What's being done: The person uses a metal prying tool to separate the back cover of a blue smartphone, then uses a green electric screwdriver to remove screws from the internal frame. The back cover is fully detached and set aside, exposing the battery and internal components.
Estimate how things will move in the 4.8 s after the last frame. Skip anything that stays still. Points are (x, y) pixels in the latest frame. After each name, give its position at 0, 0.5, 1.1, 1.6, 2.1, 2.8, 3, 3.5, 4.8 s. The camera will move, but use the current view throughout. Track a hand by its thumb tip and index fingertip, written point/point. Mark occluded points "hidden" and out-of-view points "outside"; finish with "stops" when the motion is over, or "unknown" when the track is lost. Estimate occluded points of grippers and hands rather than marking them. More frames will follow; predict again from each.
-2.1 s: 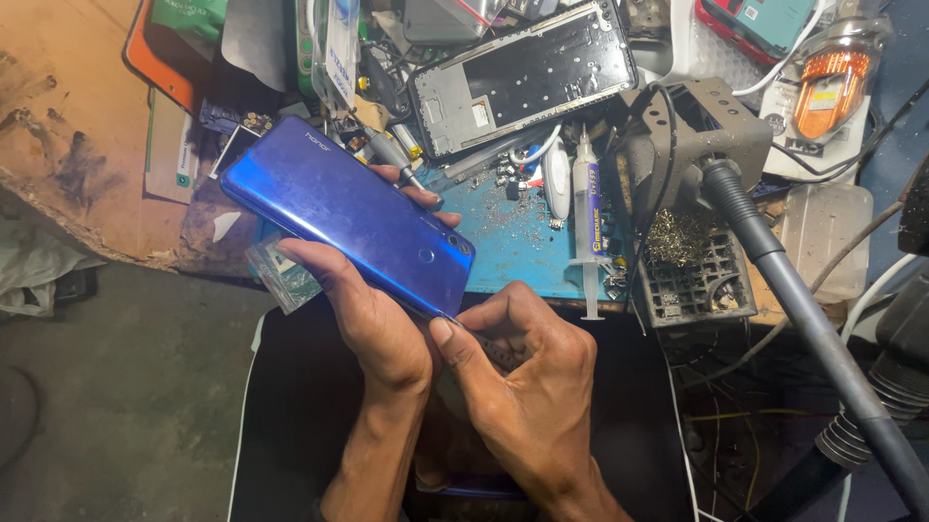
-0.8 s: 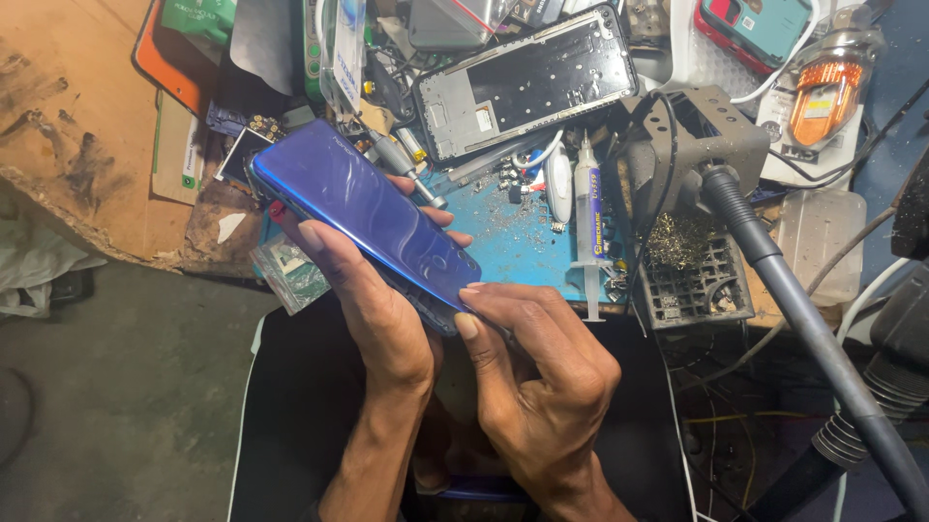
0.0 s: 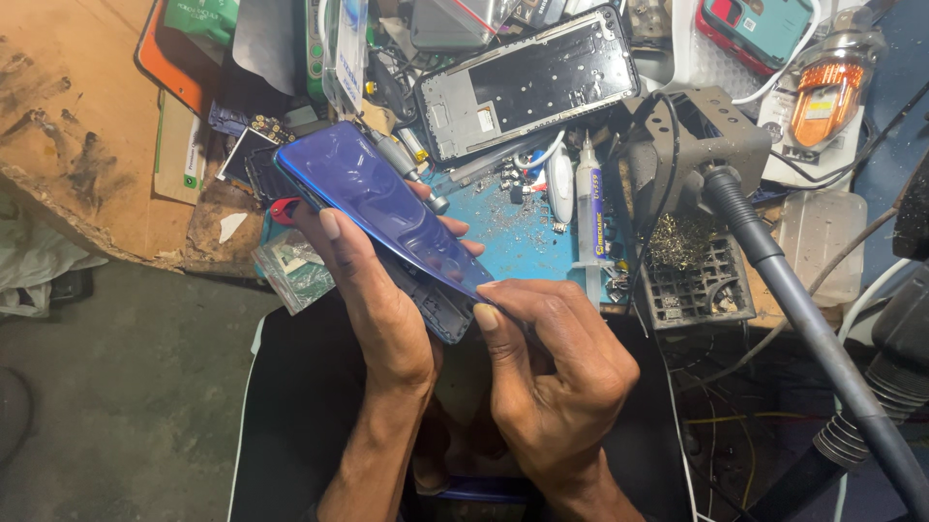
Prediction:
blue phone back cover with black inside: (380, 213) (388, 207) (413, 196) (427, 201) (440, 211) (464, 215) (472, 213) (497, 210) (373, 217)
blue smartphone body: (372, 246) (384, 249) (403, 254) (396, 261) (384, 255) (378, 254) (376, 257) (363, 261) (335, 272)
left hand: (317, 208)/(348, 173) (333, 220)/(361, 173) (342, 200)/(387, 159) (340, 196)/(390, 173) (343, 190)/(393, 189) (350, 191)/(396, 199) (353, 191)/(394, 197) (359, 202)/(401, 212) (336, 214)/(307, 131)
right hand: (481, 300)/(488, 293) (493, 296)/(500, 292) (532, 274)/(544, 274) (541, 266)/(555, 272) (543, 265)/(559, 269) (566, 257)/(581, 264) (577, 256)/(594, 262) (618, 258)/(633, 260) (477, 307)/(485, 281)

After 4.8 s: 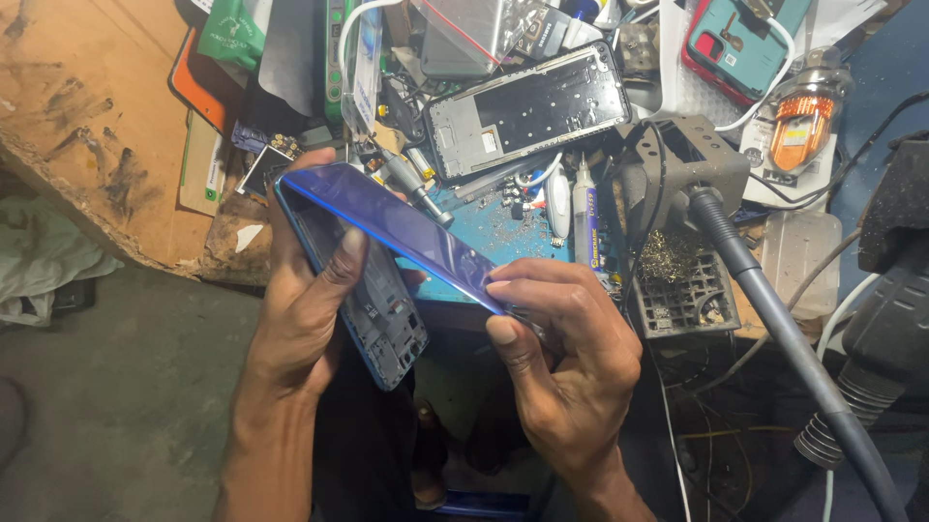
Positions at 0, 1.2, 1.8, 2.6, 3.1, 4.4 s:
blue phone back cover with black inside: (396, 232) (325, 192) (358, 199) (483, 240) (533, 231) (482, 241)
blue smartphone body: (356, 283) (325, 276) (347, 284) (382, 303) (349, 311) (302, 279)
left hand: (362, 229)/(332, 154) (236, 226)/(266, 183) (284, 210)/(307, 175) (381, 228)/(389, 174) (322, 246)/(396, 185) (175, 243)/(251, 153)
right hand: (490, 314)/(497, 291) (492, 212)/(484, 189) (495, 228)/(506, 125) (510, 257)/(505, 230) (566, 233)/(587, 261) (506, 301)/(508, 270)

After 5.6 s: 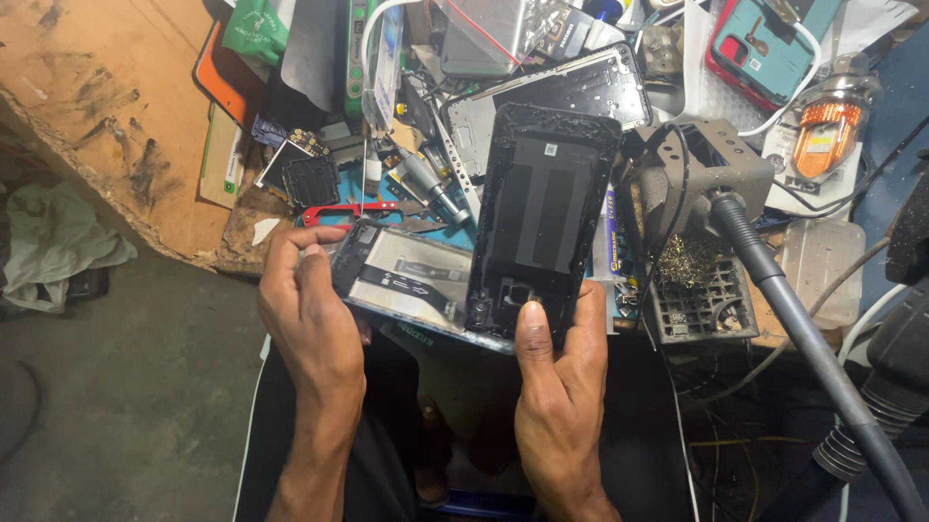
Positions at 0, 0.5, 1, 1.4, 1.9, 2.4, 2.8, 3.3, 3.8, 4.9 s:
blue phone back cover with black inside: (540, 222) (519, 224) (456, 241) (488, 235) (489, 234) (493, 231) (494, 231) (492, 233) (503, 225) (489, 224)
blue smartphone body: (428, 287) (448, 275) (474, 259) stops
green electric screwdriver: (359, 54) (359, 54) (359, 54) (359, 54) (359, 54) (353, 47) (325, 50) (283, 52) (500, 95) (559, 329)
left hand: (311, 254)/(344, 245) (340, 259)/(347, 246) (375, 254)/(367, 236) (376, 242)/(368, 230) (372, 168)/(344, 159) (350, 178)/(343, 188) (327, 188)/(336, 197) (333, 216)/(338, 232) (419, 258)/(422, 269) (351, 267)/(369, 258)
right hand: (531, 303)/(536, 267) (558, 303)/(548, 285) (499, 309)/(498, 290) (512, 304)/(514, 283) (511, 307)/(504, 288) (513, 305)/(505, 282) (516, 307)/(508, 275) (513, 299)/(505, 281) (475, 290)/(546, 211) (558, 292)/(557, 251)

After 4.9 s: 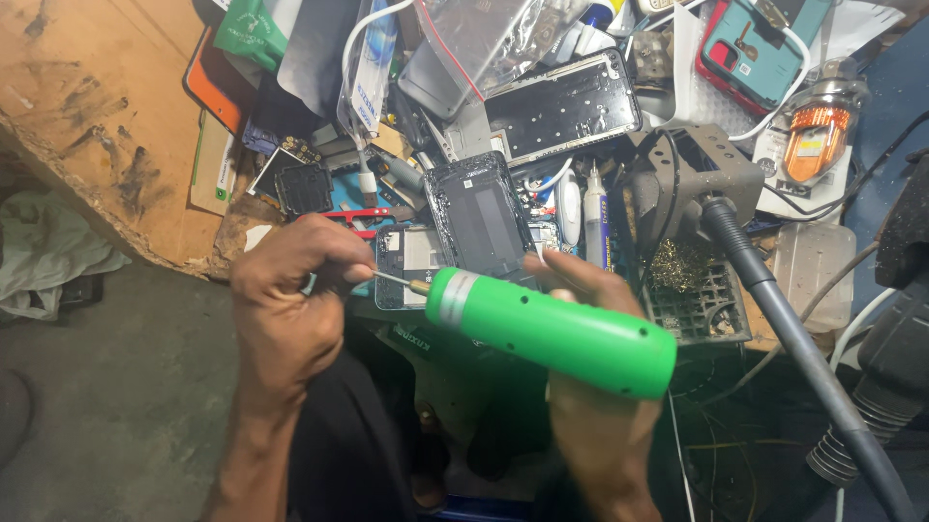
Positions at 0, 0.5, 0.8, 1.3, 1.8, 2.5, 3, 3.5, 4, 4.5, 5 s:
blue phone back cover with black inside: (480, 222) (480, 222) (480, 222) (475, 222) (380, 212) (399, 136) (406, 141) (411, 151) (394, 167) (389, 180) (376, 189)
green electric screwdriver: (552, 334) (511, 391) (529, 370) (519, 359) (527, 367) (497, 271) (516, 304) (547, 341) (514, 342) (527, 371) (521, 369)
left hand: (347, 272)/(364, 263) (417, 247)/(413, 233) (442, 198)/(407, 172) (444, 217)/(401, 175) (334, 204)/(293, 161) (404, 146)/(383, 100) (404, 166)/(375, 110) (395, 156)/(396, 97) (354, 163)/(382, 132) (353, 187)/(372, 149) (340, 196)/(360, 159)
right hand: (552, 295)/(551, 254) (508, 403)/(468, 295) (508, 374)/(510, 270) (491, 361)/(514, 268) (521, 338)/(521, 259) (440, 240)/(469, 178) (499, 277)/(529, 191) (557, 315)/(557, 244) (537, 312)/(501, 274) (547, 313)/(502, 303) (542, 310)/(502, 306)

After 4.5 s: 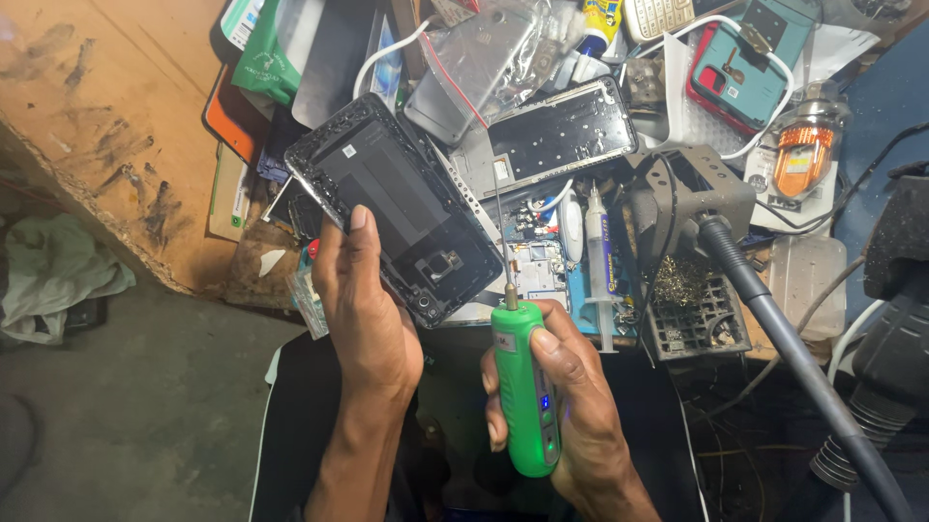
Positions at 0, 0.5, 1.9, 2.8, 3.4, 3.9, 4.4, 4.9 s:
blue phone back cover with black inside: (393, 210) (381, 220) (373, 225) (371, 222) (375, 220) (384, 219) stops
green electric screwdriver: (525, 389) (520, 386) (500, 382) (497, 371) stops
left hand: (356, 214)/(373, 177) (344, 223)/(362, 186) (333, 226)/(355, 192) (325, 225)/(349, 193) (340, 224)/(362, 196) (355, 226)/(376, 213) stops
right hand: (543, 331)/(500, 321) (538, 328)/(500, 325) (515, 348)/(482, 296) (508, 388)/(487, 287) (513, 384)/(498, 266) (538, 359)/(501, 268) (530, 378)/(501, 268) (508, 399)/(497, 269)

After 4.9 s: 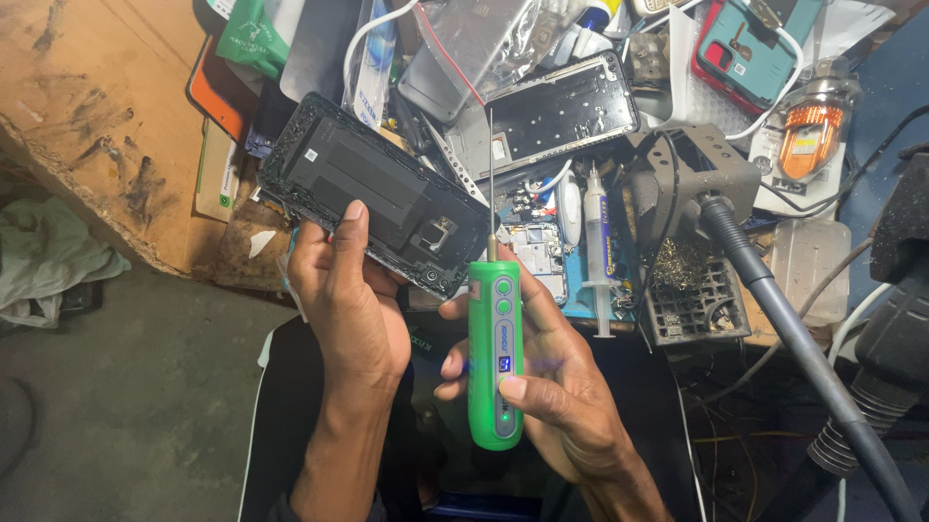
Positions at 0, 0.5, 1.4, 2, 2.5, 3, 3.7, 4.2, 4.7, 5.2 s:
blue phone back cover with black inside: (374, 196) (374, 196) (382, 190) (413, 220) (463, 230) (363, 175) (399, 200) (422, 204) stops
green electric screwdriver: (495, 355) (494, 358) (511, 365) (538, 369) (547, 351) (505, 388) (510, 414) (530, 420) stops
left hand: (355, 209)/(367, 188) (350, 210)/(362, 188) (373, 208)/(376, 195) (370, 232)/(383, 198) (426, 249)/(425, 221) (327, 212)/(308, 165) (323, 213)/(350, 184) (349, 210)/(375, 185) (350, 215)/(362, 181) (348, 216)/(369, 188)
right hand: (504, 383)/(496, 252) (499, 385)/(495, 253) (533, 337)/(504, 270) (569, 312)/(518, 282) (582, 315)/(548, 254) (495, 345)/(467, 308) (496, 375)/(474, 342) (514, 382)/(496, 350) stops

